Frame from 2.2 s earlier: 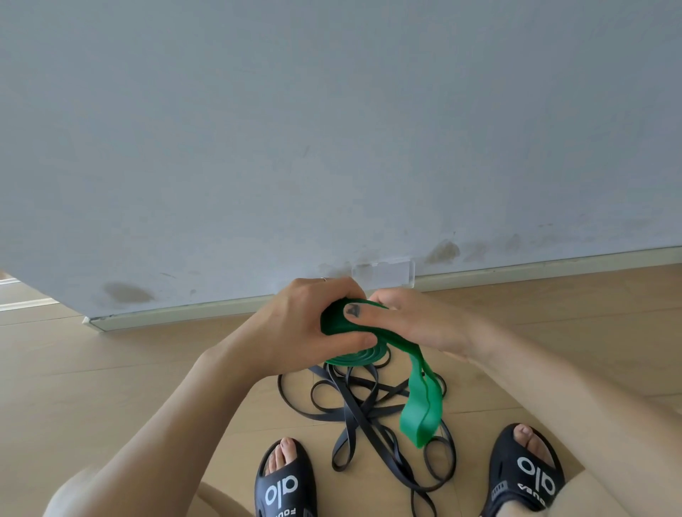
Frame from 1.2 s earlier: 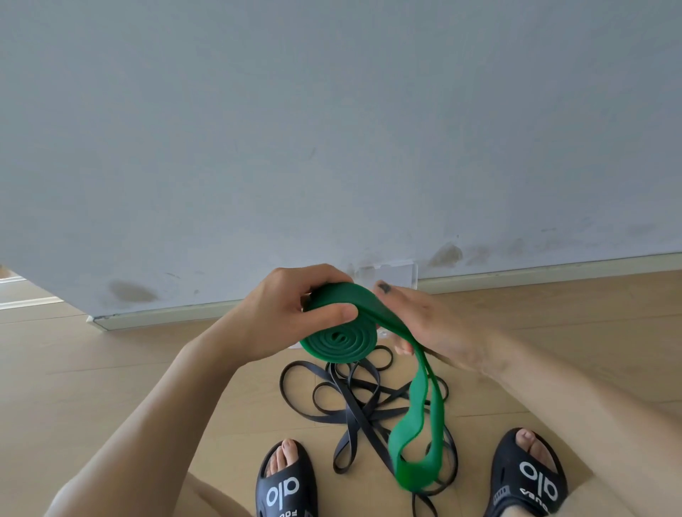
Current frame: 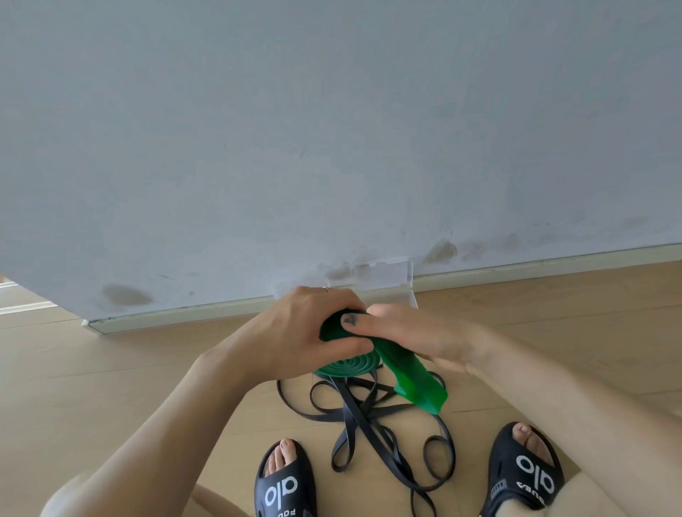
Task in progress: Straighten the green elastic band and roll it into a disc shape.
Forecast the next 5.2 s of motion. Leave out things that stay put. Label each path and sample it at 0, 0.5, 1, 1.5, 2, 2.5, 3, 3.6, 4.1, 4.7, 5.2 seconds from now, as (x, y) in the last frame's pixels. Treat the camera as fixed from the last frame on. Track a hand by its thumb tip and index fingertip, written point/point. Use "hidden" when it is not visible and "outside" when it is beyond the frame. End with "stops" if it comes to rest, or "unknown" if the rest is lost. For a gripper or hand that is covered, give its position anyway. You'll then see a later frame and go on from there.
green elastic band: (352, 339) (347, 335) (343, 337) (330, 334) (353, 343) (345, 347) (337, 339) (342, 348) (339, 343) (330, 337) (333, 291)
left hand: (367, 339)/(363, 323) (364, 335)/(360, 319) (361, 331)/(358, 319) (345, 310)/(343, 301) (369, 349)/(364, 331) (365, 350)/(360, 327) (349, 316)/(346, 301) (358, 326)/(357, 318) (355, 318)/(353, 312) (348, 309)/(343, 306) (329, 244)/(341, 265)
right hand: (337, 317)/(345, 338) (345, 311)/(343, 333) (343, 320)/(350, 316) (348, 293)/(334, 327) (332, 328)/(343, 348) (337, 322)/(337, 349) (352, 293)/(327, 325) (346, 310)/(332, 344) (351, 305)/(331, 334) (361, 299)/(364, 284) (367, 282)/(357, 255)

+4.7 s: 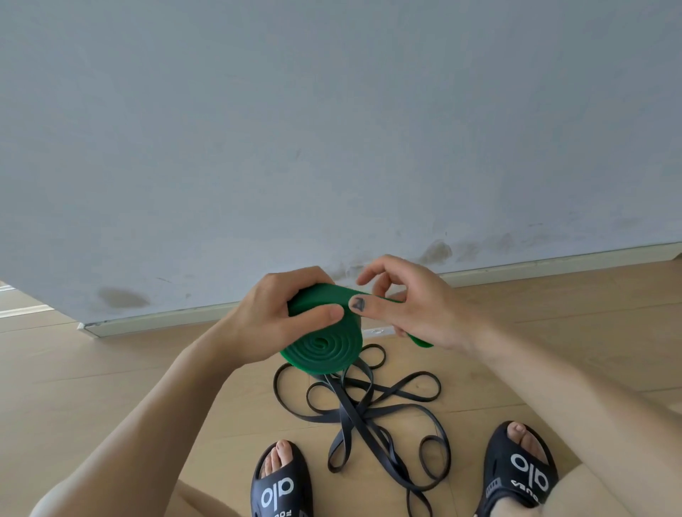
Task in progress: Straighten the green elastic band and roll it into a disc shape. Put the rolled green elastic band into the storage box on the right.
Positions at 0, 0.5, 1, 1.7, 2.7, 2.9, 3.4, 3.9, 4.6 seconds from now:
green elastic band: (323, 336) (326, 291) (330, 288) (385, 294) (380, 310) (380, 310) (378, 322) (379, 318) (383, 312)
clear plastic storage box with labeled lid: (378, 327) (378, 327) (378, 327) (378, 327) (378, 327) (378, 327) (363, 269) (367, 275) (373, 284)
left hand: (340, 308)/(336, 305) (322, 244)/(334, 265) (310, 253)/(328, 270) (368, 300)/(356, 291) (375, 316)/(360, 314) (375, 317)/(359, 314) (359, 316)/(360, 306) (367, 313)/(363, 306) (356, 300)/(355, 289)
right hand: (352, 298)/(357, 283) (359, 281)/(350, 255) (350, 261)/(354, 267) (402, 279)/(404, 286) (391, 299)/(394, 308) (389, 299)/(395, 307) (393, 309)/(393, 314) (398, 313)/(395, 313) (405, 300)/(399, 281)

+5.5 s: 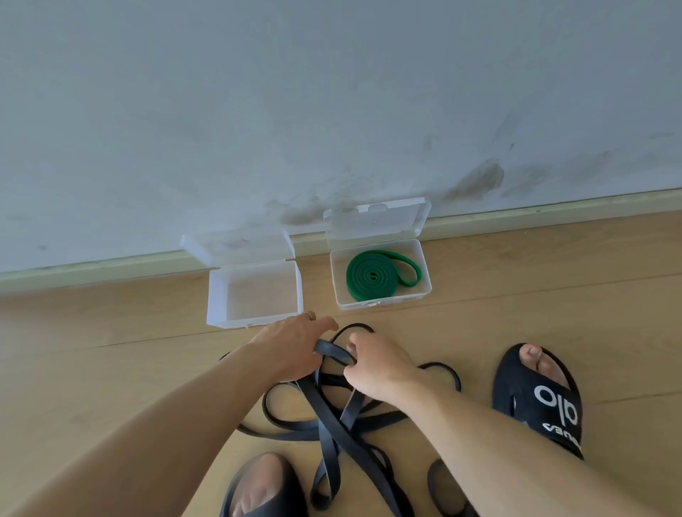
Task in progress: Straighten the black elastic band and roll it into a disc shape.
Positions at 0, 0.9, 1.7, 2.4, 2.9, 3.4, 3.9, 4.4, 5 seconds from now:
wide black elastic band: (328, 405) (416, 398) (443, 303) (413, 226) (417, 212) (361, 322) (401, 274) (377, 229) (398, 266)

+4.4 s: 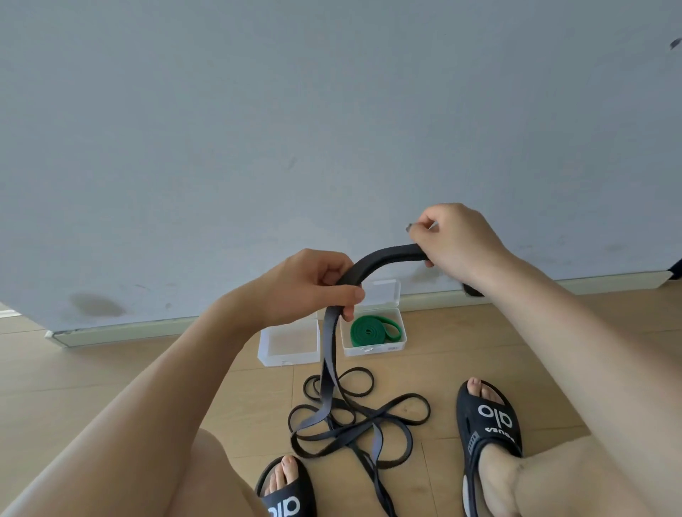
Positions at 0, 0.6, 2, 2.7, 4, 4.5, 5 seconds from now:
wide black elastic band: (352, 276) (357, 288) (347, 261) (355, 263) (357, 255) (349, 272) (353, 265)
left hand: (359, 295)/(348, 297) (355, 306)/(363, 279) (352, 289)/(326, 288) (344, 293)/(346, 283) (335, 280)/(340, 287) (345, 307)/(330, 305) (320, 303)/(309, 305)
right hand: (416, 223)/(418, 241) (348, 244)/(360, 252) (370, 213)/(385, 222) (392, 215)/(401, 227) (387, 243)/(384, 269) (359, 231)/(371, 232) (388, 225)/(400, 229)

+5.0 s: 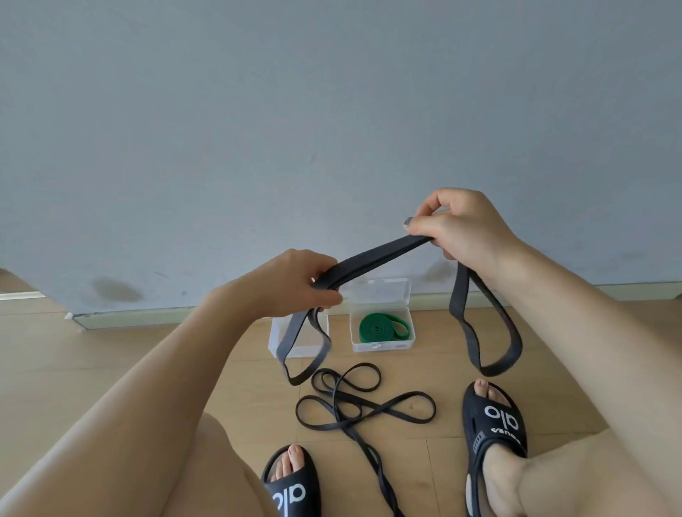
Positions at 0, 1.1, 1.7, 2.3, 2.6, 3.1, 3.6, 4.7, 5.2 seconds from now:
wide black elastic band: (371, 259) (360, 286) (365, 300) (355, 289) (367, 299) (351, 291) (367, 320) (378, 345) (368, 334)
left hand: (337, 294)/(326, 295) (331, 318)/(324, 316) (367, 317)/(367, 315) (310, 312)/(314, 307) (335, 291)/(332, 296) (296, 317)/(300, 314) (315, 300)/(316, 283) (362, 294)/(356, 283) (357, 265)/(357, 264)
right hand: (407, 222)/(419, 226) (388, 261)/(408, 265) (342, 264)/(350, 311) (382, 275)/(410, 293) (355, 260)/(346, 305) (352, 277)/(376, 290) (386, 305)/(382, 308) (325, 274)/(358, 281) (360, 243)/(349, 260)

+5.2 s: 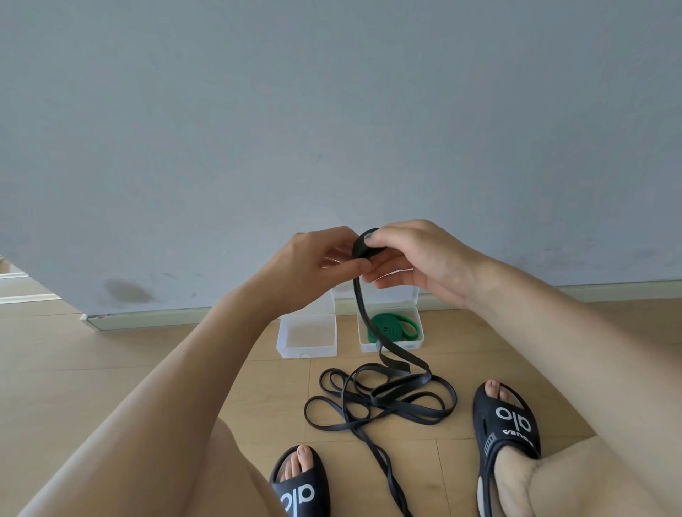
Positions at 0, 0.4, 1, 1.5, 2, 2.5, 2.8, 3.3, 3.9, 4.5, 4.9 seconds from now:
wide black elastic band: (375, 333) (372, 336) (379, 331) (371, 328) (377, 320) (375, 316) (375, 313) (375, 316) (371, 316) stops
left hand: (364, 264)/(364, 263) (366, 271)/(357, 272) (370, 260)/(366, 253) (371, 259)/(367, 252) (362, 247)/(356, 239) (352, 248)/(349, 238) (362, 243)/(356, 235) (363, 242)/(358, 240) (358, 239)/(355, 229) (350, 244)/(349, 238) (359, 237)/(357, 232)
right hand: (367, 241)/(356, 259) (363, 248)/(377, 246) (365, 246)/(378, 239) (370, 249)/(379, 240) (362, 230)/(362, 232) (348, 239)/(358, 254) (354, 230)/(358, 252) (353, 239)/(370, 235) (360, 223)/(355, 224) (337, 234)/(359, 246) (355, 232)/(353, 247)

